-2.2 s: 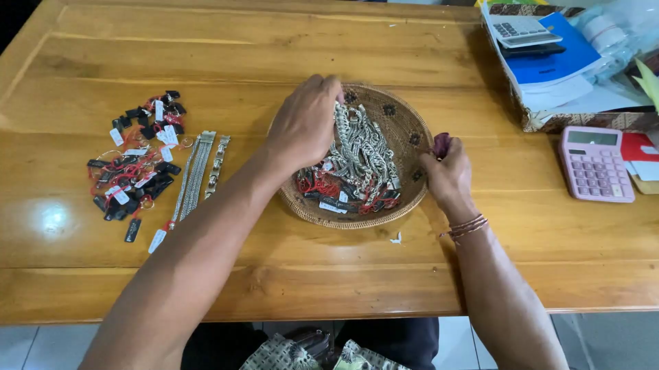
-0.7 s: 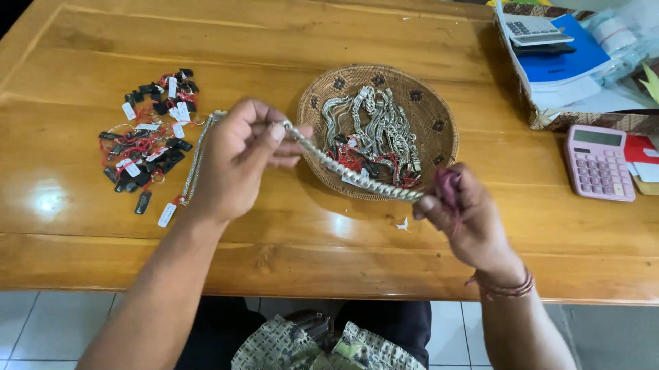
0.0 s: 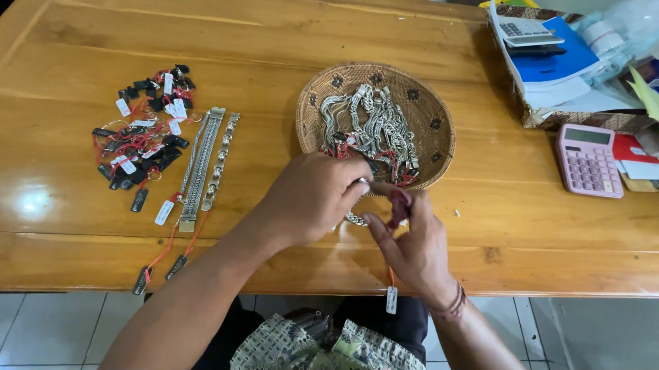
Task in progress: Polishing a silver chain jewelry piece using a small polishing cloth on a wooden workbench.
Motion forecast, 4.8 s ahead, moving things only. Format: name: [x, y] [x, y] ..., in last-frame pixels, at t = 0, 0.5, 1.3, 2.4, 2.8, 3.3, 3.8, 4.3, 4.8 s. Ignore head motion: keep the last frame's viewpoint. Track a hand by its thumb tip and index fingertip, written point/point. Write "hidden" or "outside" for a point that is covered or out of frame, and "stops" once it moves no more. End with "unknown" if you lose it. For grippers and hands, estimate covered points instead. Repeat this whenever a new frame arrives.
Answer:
silver chain bracelet with tag: [355, 214] [361, 217] [319, 211] [337, 175] [339, 166] [331, 157] [330, 155] [328, 150] [339, 152]
maroon polishing cloth: [399, 205] [398, 175] [378, 173] [392, 136] [390, 129] [360, 144] [361, 151] [361, 158] [384, 151]
left hand: [363, 184]/[358, 189] outside/[463, 296] [338, 166]/[350, 168] [355, 144]/[354, 159] [353, 148]/[358, 155] [355, 148]/[354, 155] [356, 148]/[356, 154] [352, 146]/[352, 152] [343, 152]/[353, 155]
right hand: [370, 215]/[393, 205] [369, 187]/[378, 177] [358, 193]/[381, 186] [368, 149]/[381, 137] [400, 117]/[379, 133] [364, 152]/[364, 144] [371, 147]/[363, 147] [366, 145]/[357, 157] [389, 132]/[380, 130]

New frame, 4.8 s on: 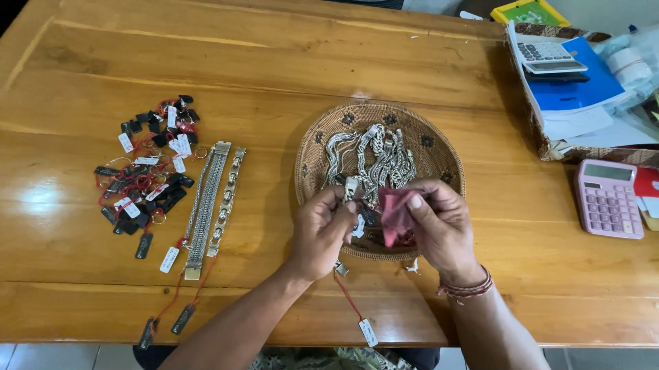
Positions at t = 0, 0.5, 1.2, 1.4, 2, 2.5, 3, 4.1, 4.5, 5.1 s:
silver chain bracelet with tag: [348, 206] [358, 235] [358, 231] [355, 237] [353, 223] [356, 231] [365, 212] [371, 227] [363, 237] [373, 230]
maroon polishing cloth: [396, 212] [372, 207] [379, 202] [376, 202] [391, 195] [387, 194] [405, 188] [395, 199] [389, 203] [404, 195]
left hand: [353, 206]/[363, 209] [376, 229]/[379, 232] [381, 225]/[378, 239] [375, 225]/[373, 237] [371, 216]/[377, 224] [379, 227]/[387, 232] [368, 216]/[375, 229] [380, 227]/[390, 234] [382, 235]/[386, 243] [380, 240]/[389, 239]
right hand: [403, 193]/[393, 188] [384, 197]/[378, 210] [383, 194]/[373, 212] [372, 203]/[370, 209] [396, 184]/[383, 207] [383, 196]/[379, 214] [420, 182]/[396, 197] [390, 194]/[378, 207] [379, 206]/[372, 204] [400, 191]/[386, 203]

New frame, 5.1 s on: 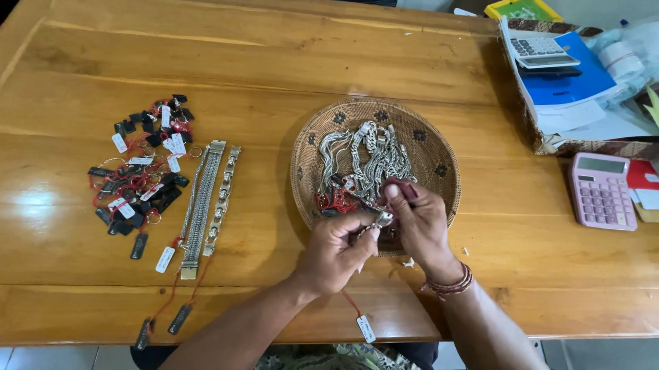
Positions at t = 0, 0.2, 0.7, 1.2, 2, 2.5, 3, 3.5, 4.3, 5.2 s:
silver chain bracelet with tag: [369, 226] [357, 212] [359, 235] [351, 237] [361, 216] [343, 240] [351, 234] [358, 226] [352, 237] [352, 226]
maroon polishing cloth: [398, 191] [409, 195] [388, 202] [381, 215] [391, 199] [368, 211] [375, 209] [384, 203] [379, 205] [378, 215]
left hand: [376, 236]/[384, 235] [362, 223]/[370, 223] [376, 232]/[385, 229] [368, 225]/[372, 230] [364, 219]/[370, 224] [349, 204]/[362, 221] [357, 209]/[369, 231] [365, 216]/[374, 224] [375, 225]/[379, 240] [372, 221]/[380, 218]
right hand: [395, 187]/[381, 200] [414, 194]/[392, 196] [375, 199]/[370, 212] [371, 205]/[373, 212] [400, 180]/[385, 206] [362, 216]/[357, 199] [371, 212]/[359, 205] [382, 207]/[368, 210] [375, 218]/[369, 219] [373, 208]/[368, 207]

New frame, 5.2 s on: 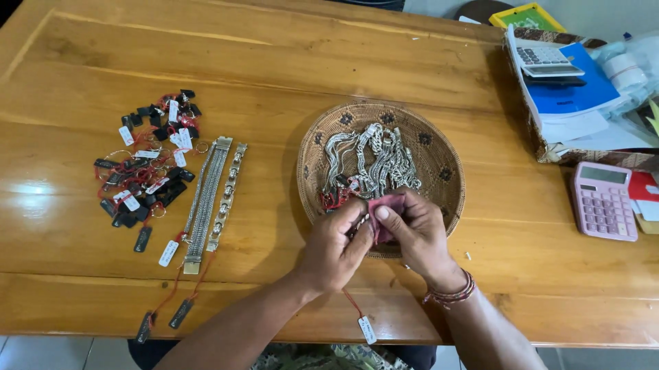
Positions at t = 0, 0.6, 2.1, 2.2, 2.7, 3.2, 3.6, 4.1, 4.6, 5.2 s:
silver chain bracelet with tag: [358, 225] [365, 219] [345, 211] [346, 211] [360, 207] [344, 208] [348, 205] [345, 213] stops
maroon polishing cloth: [384, 215] [395, 197] [375, 184] [379, 182] [392, 174] [367, 188] [374, 185] [371, 198] [377, 183] [373, 190]
left hand: [379, 220]/[388, 218] [378, 213]/[382, 217] [366, 202]/[373, 204] [373, 202]/[381, 206] [368, 202]/[378, 206] [367, 198]/[375, 198] [365, 201]/[373, 200] [371, 198]/[381, 198] [373, 204]/[380, 208] [374, 203]/[382, 206]
right hand: [380, 208]/[374, 207] [388, 195]/[379, 201] [363, 188]/[362, 180] [369, 180]/[364, 182] [390, 170]/[376, 173] [374, 186]/[369, 179] [381, 178]/[375, 177] [370, 187]/[370, 186] [383, 181]/[375, 191] [378, 184]/[376, 194]

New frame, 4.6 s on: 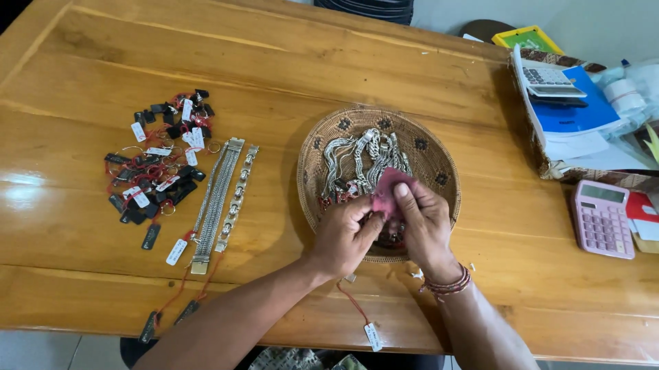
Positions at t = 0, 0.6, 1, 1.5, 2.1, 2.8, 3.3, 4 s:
silver chain bracelet with tag: [361, 223] [359, 220] [365, 222] [367, 229] [361, 234] [359, 237] [352, 254] [385, 215]
maroon polishing cloth: [390, 190] [387, 197] [388, 193] [394, 197] [399, 197] [406, 193] [409, 195] [410, 189]
left hand: [387, 211]/[395, 215] [389, 210]/[397, 213] [385, 212]/[394, 216] [382, 219]/[385, 226] [378, 200]/[388, 212] [380, 199]/[390, 217] [383, 203]/[391, 220] [390, 221]/[399, 225]
right hand: [396, 189]/[388, 199] [392, 192]/[389, 202] [391, 187]/[387, 200] [391, 193]/[383, 199] [388, 200]/[387, 174] [391, 195]/[385, 202] [398, 191]/[388, 202] [396, 181]/[388, 194]

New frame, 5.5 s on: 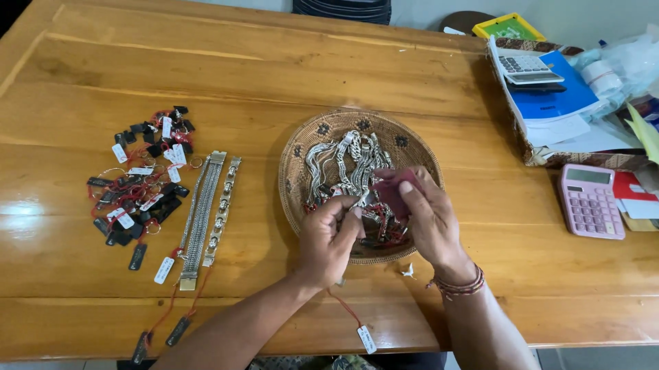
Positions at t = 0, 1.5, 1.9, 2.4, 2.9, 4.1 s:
silver chain bracelet with tag: [353, 210] [348, 237] [362, 231] [354, 211] [346, 229] [372, 268]
maroon polishing cloth: [393, 191] [373, 219] [381, 223] [373, 220] [369, 207] [368, 217]
left hand: [357, 214]/[367, 211] [352, 207]/[375, 216] [363, 218]/[381, 234] [353, 210]/[370, 216] [368, 220]/[382, 209] [377, 213]/[369, 247]
right hand: [400, 180]/[377, 185] [366, 211]/[357, 199] [379, 201]/[373, 211] [378, 209]/[368, 204] [363, 206]/[361, 219] [371, 224]/[365, 245]

